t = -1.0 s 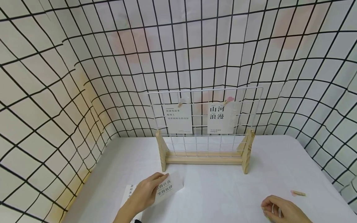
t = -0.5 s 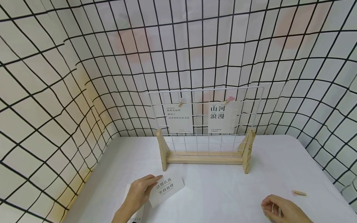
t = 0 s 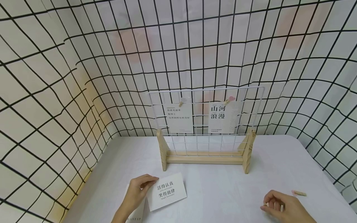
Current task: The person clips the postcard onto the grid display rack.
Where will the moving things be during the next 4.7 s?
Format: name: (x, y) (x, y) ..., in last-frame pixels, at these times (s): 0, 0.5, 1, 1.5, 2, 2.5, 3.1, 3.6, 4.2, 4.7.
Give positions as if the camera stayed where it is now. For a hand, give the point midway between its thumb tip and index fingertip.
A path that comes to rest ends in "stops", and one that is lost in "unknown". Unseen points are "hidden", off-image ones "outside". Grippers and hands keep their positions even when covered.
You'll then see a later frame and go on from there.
white postcard with two lines of text (活得认真 笑得放肆): (166, 191) (165, 194) (170, 194) (171, 192) (179, 185) (182, 171) (185, 147) (183, 144) stops
wooden clip with yellow decoration: hidden hidden hidden (255, 198) (241, 175) (239, 173) (237, 170) (232, 171) (216, 154) (202, 136)
left hand: (159, 181) (160, 183) (160, 186) (161, 180) (170, 172) (172, 163) (173, 142) (173, 137) (172, 134) (172, 134)
right hand: (264, 205) (263, 204) (262, 205) (256, 196) (245, 175) (242, 170) (239, 169) (234, 171) (219, 154) (202, 139)

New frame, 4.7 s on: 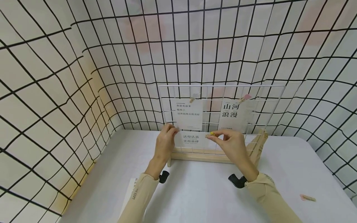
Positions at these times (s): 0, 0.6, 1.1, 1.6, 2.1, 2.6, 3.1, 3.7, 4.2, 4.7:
wooden clip with yellow decoration: (211, 134) (206, 131) (203, 131) stops
left hand: (180, 130) (180, 130) (179, 129) (179, 130) (179, 130) (179, 130) (180, 130) (180, 130) (178, 130) (162, 144)
right hand: (212, 137) (206, 132) (204, 131) (203, 130) (203, 130) (203, 129) (205, 130) (206, 130) (208, 132) (224, 151)

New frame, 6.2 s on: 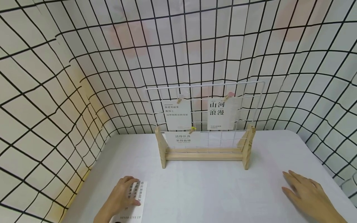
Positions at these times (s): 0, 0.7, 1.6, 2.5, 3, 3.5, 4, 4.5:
white postcard with three lines of text and NEVER GIVE UP: (133, 203) (133, 203) (143, 216) (143, 212) (145, 203) (155, 186) (174, 177) (188, 163)
wooden clip with pink decoration: hidden hidden (279, 180) (278, 184) (278, 184) (277, 183) (275, 180) (266, 178)
left hand: (143, 191) (141, 188) (146, 193) (146, 190) (146, 181) (150, 168) (168, 159) (179, 149)
right hand: (285, 179) (294, 189) (276, 181) (275, 184) (275, 184) (273, 183) (273, 180) (266, 178)

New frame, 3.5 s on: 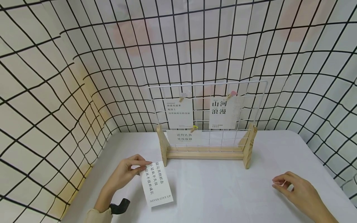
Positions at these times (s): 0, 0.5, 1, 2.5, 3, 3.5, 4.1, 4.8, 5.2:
white postcard with three lines of text and NEVER GIVE UP: (156, 184) (175, 175) (190, 161) (222, 146) (222, 142) stops
wooden clip with pink decoration: (278, 183) (276, 179) (267, 177) (265, 176) (261, 160) (242, 134) (236, 130) stops
left hand: (151, 166) (170, 158) (181, 148) (205, 145) (207, 144) (209, 143) stops
right hand: (274, 183) (274, 180) (267, 177) (265, 177) (261, 161) (246, 136) (242, 130) stops

